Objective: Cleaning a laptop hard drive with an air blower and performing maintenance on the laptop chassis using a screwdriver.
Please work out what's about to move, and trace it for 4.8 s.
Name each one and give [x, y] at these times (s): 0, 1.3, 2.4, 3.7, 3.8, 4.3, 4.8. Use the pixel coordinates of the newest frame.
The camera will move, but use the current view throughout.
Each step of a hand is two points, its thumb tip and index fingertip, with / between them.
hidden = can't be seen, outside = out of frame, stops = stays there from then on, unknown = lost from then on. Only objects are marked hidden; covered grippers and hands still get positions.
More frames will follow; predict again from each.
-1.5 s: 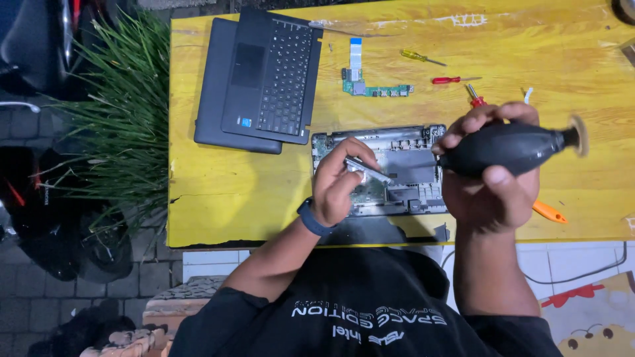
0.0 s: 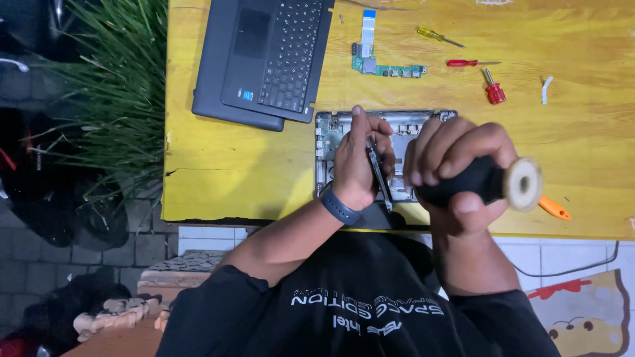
black rubber air blower: [468, 181] [473, 169] [473, 167] [474, 123] [475, 124] [477, 129] [475, 138]
black laptop hard drive: [378, 174] [362, 161] [380, 156] [384, 168] [383, 171] [384, 169] [392, 156]
left hand: [354, 111]/[390, 132] [330, 113]/[372, 135] [370, 129]/[388, 128] [394, 149]/[390, 139] [395, 151]/[393, 140] [382, 150]/[384, 141] [372, 167]/[380, 135]
right hand: [458, 202]/[447, 172] [495, 176]/[479, 152] [485, 167]/[468, 158] [496, 112]/[478, 108] [504, 112]/[479, 107] [495, 113]/[477, 113] [481, 126]/[463, 127]

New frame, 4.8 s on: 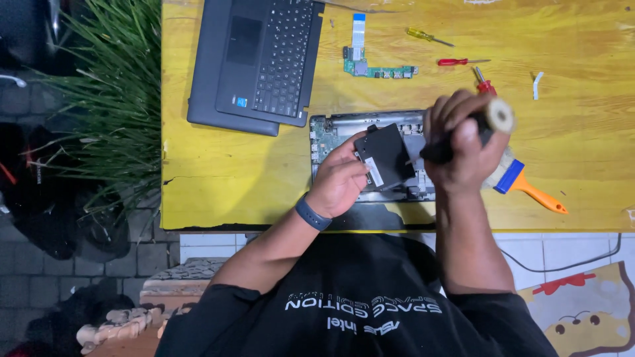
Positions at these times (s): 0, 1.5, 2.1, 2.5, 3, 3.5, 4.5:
black rubber air blower: [462, 137] [446, 140] [454, 164] [451, 178] [446, 183] [460, 172] [456, 188]
black laptop hard drive: [385, 157] [397, 186] [390, 176] [390, 166] [388, 164] [390, 171] [395, 169]
left hand: [366, 168]/[372, 136] [377, 178]/[399, 145] [379, 179]/[395, 144] [382, 176]/[393, 137] [382, 172]/[389, 131] [375, 177]/[386, 139] [383, 179]/[394, 139]
right hand: [467, 124]/[451, 126] [471, 151]/[443, 122] [431, 171]/[450, 150] [425, 188]/[449, 161] [420, 186]/[444, 168] [430, 184]/[466, 145] [425, 189]/[447, 167]

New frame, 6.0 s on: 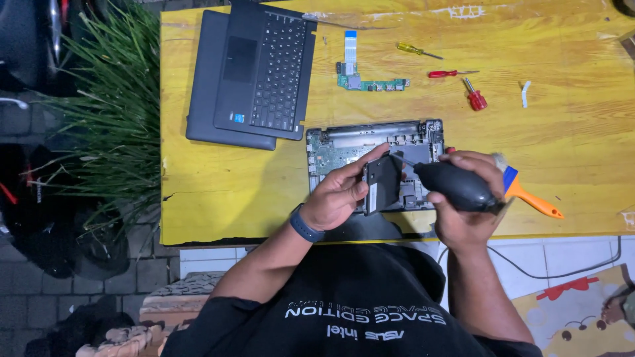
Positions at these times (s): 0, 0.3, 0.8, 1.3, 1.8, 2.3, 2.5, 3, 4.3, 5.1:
black rubber air blower: [456, 185] [441, 191] [443, 188] [431, 190] [437, 192] [440, 190] [442, 190] [437, 189] [441, 192] [447, 197]
black laptop hard drive: [382, 183] [379, 185] [372, 188] [368, 192] [373, 194] stops
left hand: [369, 187]/[379, 150] [364, 186]/[374, 152] [356, 187]/[377, 150] [355, 193]/[372, 156] [363, 193]/[379, 157] [368, 191]/[383, 157] stops
right hand: [428, 192]/[457, 159] [413, 207]/[441, 165] [422, 203]/[445, 161] [407, 204]/[428, 163] [413, 205]/[435, 165] [416, 205]/[438, 166] [417, 205]/[437, 165] [415, 202]/[434, 163] [416, 201]/[439, 166] [422, 207]/[442, 174]

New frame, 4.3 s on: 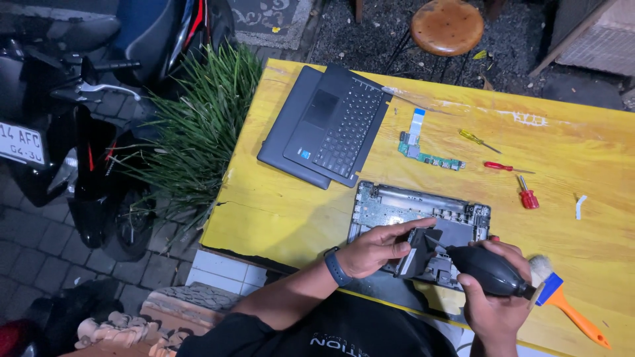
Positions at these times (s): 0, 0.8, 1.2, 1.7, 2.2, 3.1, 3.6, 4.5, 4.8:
black rubber air blower: [486, 272] [492, 278] [497, 274] [490, 274] [487, 276] [498, 269] [478, 273] [464, 269] [460, 272]
black laptop hard drive: [419, 252] [419, 252] [419, 251] [419, 252] [420, 249] [418, 251] [420, 250] [413, 228] [404, 235]
left hand: [411, 248]/[431, 222] [412, 247]/[430, 220] [411, 246]/[430, 219] [411, 247]/[432, 220] [408, 242]/[431, 216] [403, 244]/[423, 219] [402, 243]/[420, 218] [403, 235]/[419, 197] [387, 237]/[392, 216]
right hand: [459, 273]/[488, 246] [465, 280]/[490, 255] [465, 280]/[501, 249] [458, 279]/[490, 248] [460, 280]/[483, 255] [471, 261]/[500, 245] [453, 264]/[474, 257] [440, 262]/[458, 253] [434, 270]/[449, 256]

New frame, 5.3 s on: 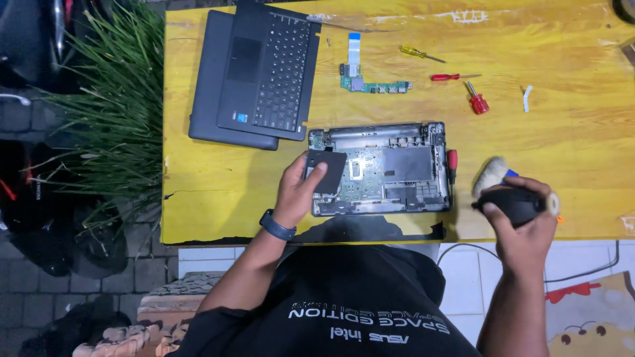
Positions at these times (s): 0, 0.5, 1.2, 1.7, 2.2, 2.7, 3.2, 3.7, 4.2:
black rubber air blower: [513, 204] [412, 220] [488, 119] [464, 101] [476, 108] [467, 143] stops
black laptop hard drive: [324, 172] [372, 196] [450, 103] [438, 89] stops
left hand: [323, 164]/[326, 154] [365, 192]/[380, 173] [316, 167]/[320, 147] [300, 179]/[303, 161] [301, 180]/[306, 165] [317, 188]/[314, 167] [316, 186]/[314, 166] [317, 177]/[314, 166] [316, 177]/[314, 167]
right hand: [489, 202]/[511, 182] [399, 234]/[386, 205] [473, 123]/[467, 105] [449, 107]/[459, 103] [464, 114]/[475, 99] [467, 139]/[496, 137] [497, 161]/[510, 150] [452, 188]/[456, 179] [454, 183]/[464, 173]

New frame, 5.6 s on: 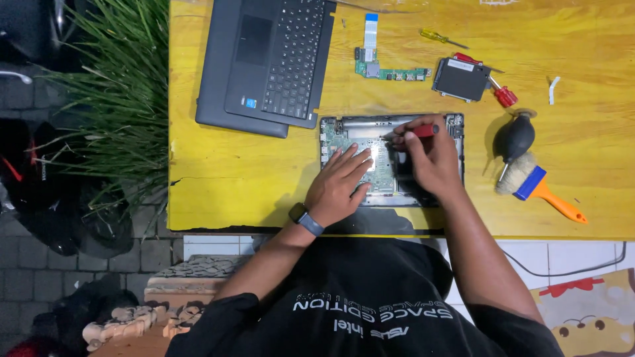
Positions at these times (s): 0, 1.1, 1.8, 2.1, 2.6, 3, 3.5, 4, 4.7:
long screwdriver with red and black handle: [417, 133] [384, 131] [381, 126] [380, 129] [378, 132] [381, 128] [385, 127] [380, 128] [436, 114]
left hand: [370, 183]/[374, 161] [372, 144]/[377, 142] [374, 134]/[378, 137] [370, 134]/[381, 136] [373, 134]/[382, 134] [375, 133]/[384, 134] [373, 134]/[378, 135] [368, 139]/[368, 141] [346, 116]/[355, 114]
right hand: [410, 133]/[410, 126] [377, 140]/[382, 133] [378, 139]/[380, 122] [384, 139]/[378, 135] [383, 140]/[375, 137] [387, 137]/[378, 133] [381, 136]/[377, 116] [389, 136]/[382, 130] [431, 122]/[429, 107]

